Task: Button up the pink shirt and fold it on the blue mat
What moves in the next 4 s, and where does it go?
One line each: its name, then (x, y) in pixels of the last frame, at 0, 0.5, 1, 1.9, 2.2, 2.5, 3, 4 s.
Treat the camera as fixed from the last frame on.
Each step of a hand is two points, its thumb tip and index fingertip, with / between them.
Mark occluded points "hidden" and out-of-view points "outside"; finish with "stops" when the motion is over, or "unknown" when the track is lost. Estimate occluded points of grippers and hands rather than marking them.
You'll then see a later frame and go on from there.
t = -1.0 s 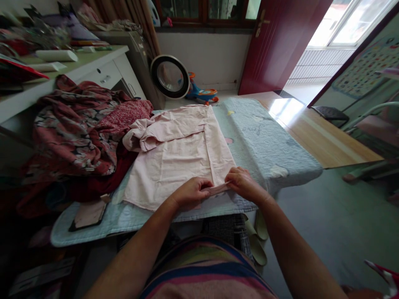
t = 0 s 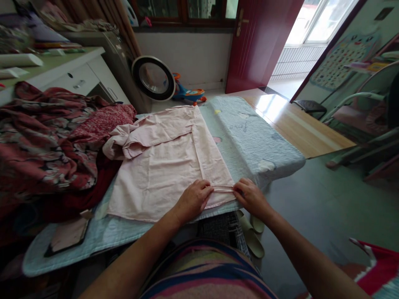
pale pink shirt: (168, 162) (166, 161) (171, 161) (176, 153) (177, 152) (178, 153) (179, 155) (171, 152)
left hand: (209, 197)/(216, 193) (209, 188)/(210, 188) (209, 177)/(210, 173) (179, 135)/(182, 133) (176, 132)/(179, 134) (177, 137)/(180, 137) (181, 135)/(180, 135) (183, 133)/(181, 128)
right hand: (234, 192)/(234, 193) (222, 185)/(217, 177) (204, 145)/(202, 137) (190, 118)/(194, 117) (188, 113)/(193, 112) (192, 110)/(194, 112) (197, 109)/(198, 111) (186, 113)/(191, 110)

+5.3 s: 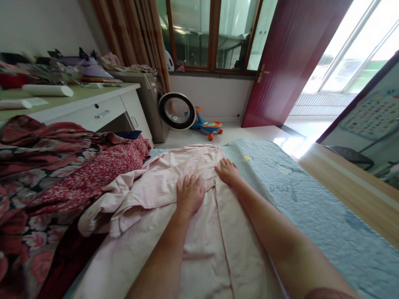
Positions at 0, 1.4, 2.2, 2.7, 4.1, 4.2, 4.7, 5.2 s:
pale pink shirt: (181, 212) (181, 220) (181, 230) (173, 243) (176, 273) (177, 274) (176, 269) (174, 256)
left hand: (203, 188)/(201, 177) (234, 187)/(234, 180) (247, 227)/(246, 211) (242, 251)/(242, 229) outside outside outside outside
right hand: (215, 167)/(219, 161) (250, 277)/(248, 239) (249, 266)/(245, 233) outside outside outside outside outside/(231, 282)

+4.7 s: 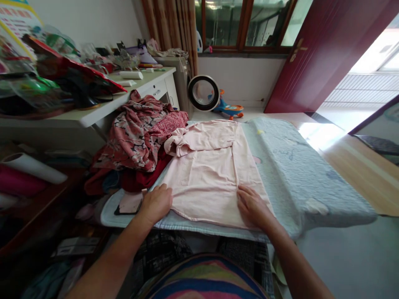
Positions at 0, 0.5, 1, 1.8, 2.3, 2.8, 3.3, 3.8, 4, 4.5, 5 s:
pale pink shirt: (210, 168) (208, 166) (207, 162) (209, 160) stops
left hand: (171, 196)/(169, 197) (215, 193)/(217, 183) (226, 175)/(229, 170) (239, 154)/(237, 145) stops
right hand: (239, 201)/(234, 192) (241, 193)/(236, 182) (235, 164)/(230, 160) (234, 137)/(234, 137) (234, 129)/(235, 130) (233, 127)/(237, 125) (236, 127)/(235, 127) (234, 127)/(233, 124) (233, 127)/(233, 125) (237, 125)/(237, 123) (237, 127)/(237, 128)

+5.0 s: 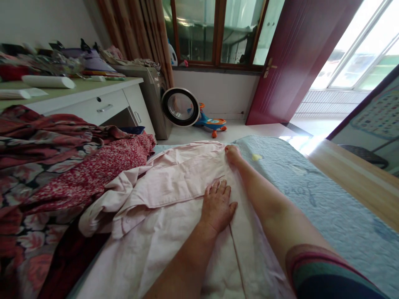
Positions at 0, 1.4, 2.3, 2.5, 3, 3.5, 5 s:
pale pink shirt: (187, 210) (186, 214) (184, 236) (185, 241) (181, 254) (187, 260) (182, 241)
left hand: (236, 202)/(231, 188) (230, 197)/(231, 188) (232, 200)/(231, 189) (231, 200)/(230, 189) (229, 225)/(231, 209) outside/(171, 265) outside/(228, 267)
right hand: (225, 151)/(225, 151) (235, 198)/(232, 184) outside outside outside outside (224, 198)/(219, 193)

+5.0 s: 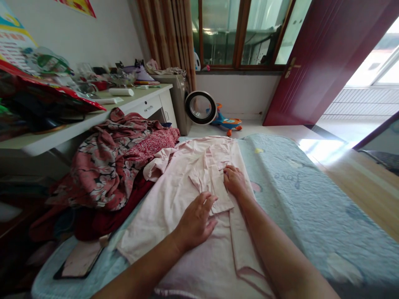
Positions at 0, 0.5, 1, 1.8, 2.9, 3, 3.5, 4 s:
pale pink shirt: (195, 191) (195, 188) (195, 193) (202, 194) stops
left hand: (213, 221)/(219, 202) (216, 190)/(220, 191) (230, 222)/(240, 220) (244, 253)/(253, 254) (224, 217)/(227, 211) (226, 221)/(229, 213) (233, 238)/(234, 220) (232, 235)/(233, 228)
right hand: (225, 174)/(222, 172) (228, 174)/(225, 168) (234, 166)/(229, 168) (245, 184)/(244, 178) (255, 206)/(252, 201) (254, 209)/(253, 203) (256, 232)/(256, 221) (261, 235)/(259, 228)

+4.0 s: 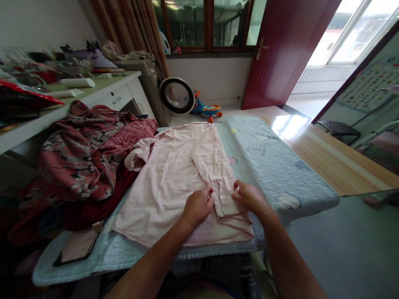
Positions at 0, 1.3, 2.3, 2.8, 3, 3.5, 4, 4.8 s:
left hand: (213, 197)/(214, 193) (194, 160)/(196, 159) (213, 151)/(213, 145) (216, 151)/(215, 146) (215, 150)/(215, 146) (218, 152)/(216, 146) (217, 152)/(218, 148) (219, 154)/(222, 149)
right hand: (236, 193)/(234, 189) (216, 165)/(215, 159) (219, 148)/(220, 149) (221, 146)/(222, 148) (218, 149)/(222, 152) (224, 150)/(223, 152) (225, 154)/(224, 156) (227, 160)/(227, 164)

